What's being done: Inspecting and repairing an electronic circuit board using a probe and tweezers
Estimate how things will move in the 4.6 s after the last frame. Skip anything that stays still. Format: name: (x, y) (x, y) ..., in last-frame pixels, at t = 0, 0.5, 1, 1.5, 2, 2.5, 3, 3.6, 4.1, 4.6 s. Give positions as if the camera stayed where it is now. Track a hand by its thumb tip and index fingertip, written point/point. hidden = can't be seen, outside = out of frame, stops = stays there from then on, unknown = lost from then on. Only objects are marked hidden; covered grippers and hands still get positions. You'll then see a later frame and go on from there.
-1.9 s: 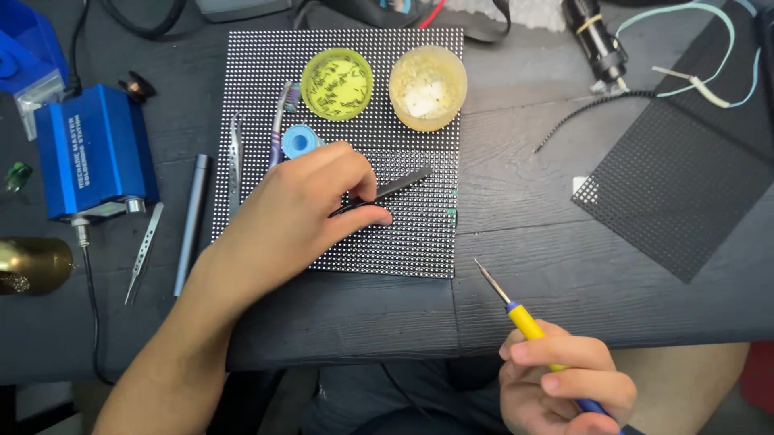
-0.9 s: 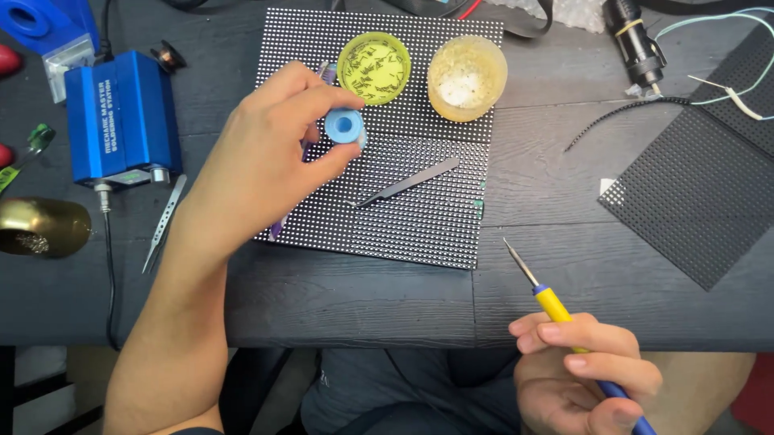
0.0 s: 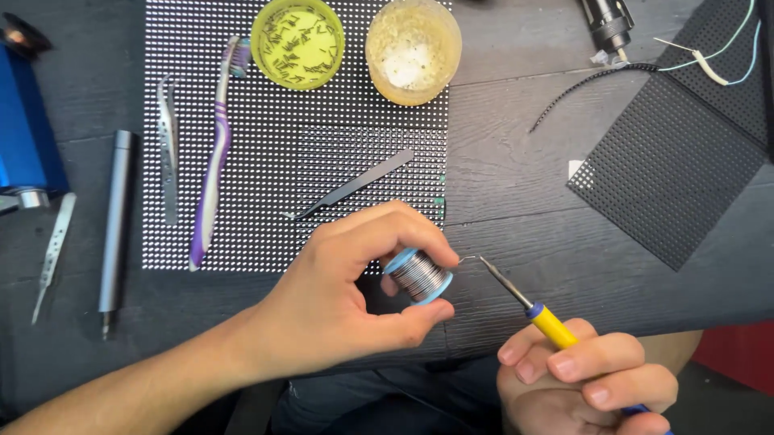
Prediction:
yellow and blue soldering iron: (554, 329) (549, 323) (550, 323) (548, 321) (549, 322) (546, 323) (548, 323) (548, 323) (547, 324) (524, 327)
blue spool of solder wire: (418, 275) (413, 273) (410, 276) (410, 276) (412, 277) (412, 279) (413, 279) (413, 279) (411, 275) (310, 146)
left hand: (450, 310)/(446, 268) (440, 295)/(437, 259) (433, 297)/(433, 260) (430, 295)/(431, 262) (430, 297)/(428, 261) (430, 297)/(427, 261) (428, 296)/(429, 263) (428, 295)/(429, 263) (427, 293)/(423, 259) (320, 144)/(309, 110)
right hand: (661, 426)/(594, 398) (649, 394)/(590, 387) (653, 390)/(588, 383) (637, 384)/(583, 380) (641, 386)/(584, 381) (643, 385)/(582, 382) (635, 382)/(582, 383) (639, 387)/(585, 382) (641, 389)/(582, 384) (522, 385)/(550, 394)

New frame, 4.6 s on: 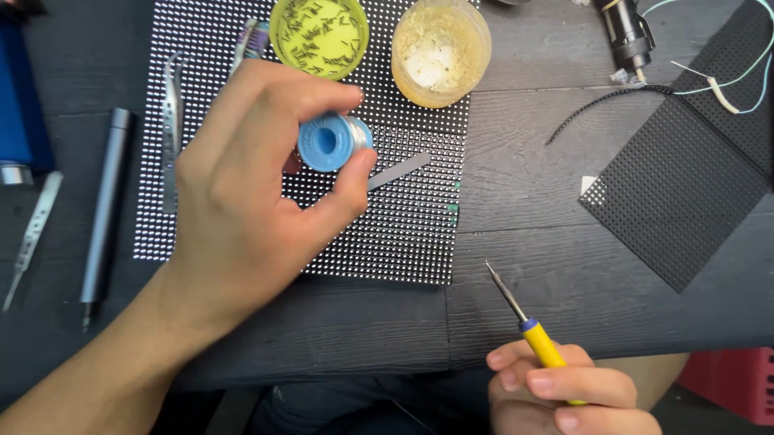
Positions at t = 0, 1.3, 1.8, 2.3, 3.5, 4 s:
yellow and blue soldering iron: (544, 347) (508, 369) (526, 364) (532, 359) (474, 387) (476, 385)
black curved tweezers: (385, 176) (432, 224) (436, 241) (447, 261) (471, 283) (471, 283)
left hand: (359, 141)/(355, 104) (437, 243)/(448, 213) (449, 258)/(457, 238) (467, 274)/(474, 248) (481, 282)/(493, 264) (482, 279)/(494, 262)
right hand: (542, 408)/(570, 418) (512, 369)/(510, 392) (520, 403)/(515, 404) (503, 402)/(485, 408) (457, 418)/(451, 414) (463, 414)/(453, 413)

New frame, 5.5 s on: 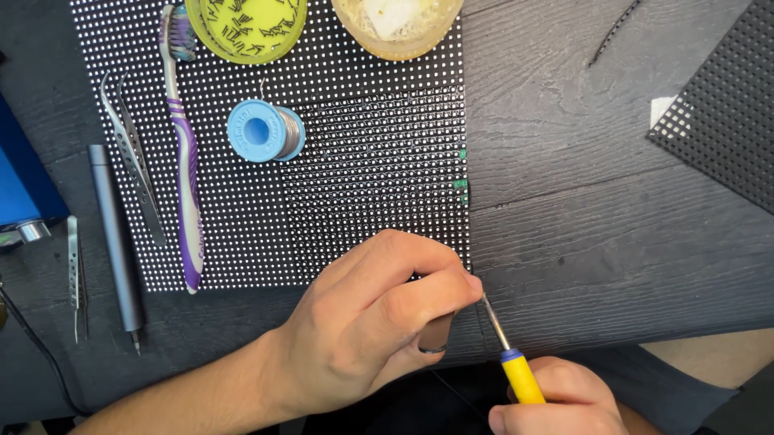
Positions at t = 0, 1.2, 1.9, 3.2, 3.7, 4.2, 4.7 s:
yellow and blue soldering iron: (522, 378) (518, 373) (518, 374) (517, 373) (519, 373) (539, 380) (586, 352)
black curved tweezers: (440, 324) (444, 332) (444, 333) (447, 334) (449, 335) (448, 336) (409, 279)
left hand: (452, 305)/(469, 289) (454, 300)/(473, 291) (466, 311)/(473, 293) (466, 309)/(476, 293) (464, 309)/(479, 292) (460, 306)/(479, 294) (429, 297)/(443, 260)
right hand: outside/(501, 416) (500, 418)/(503, 412) (499, 418)/(502, 412) (494, 416)/(503, 421) (496, 418)/(508, 433) outside/(516, 418) (567, 360)/outside

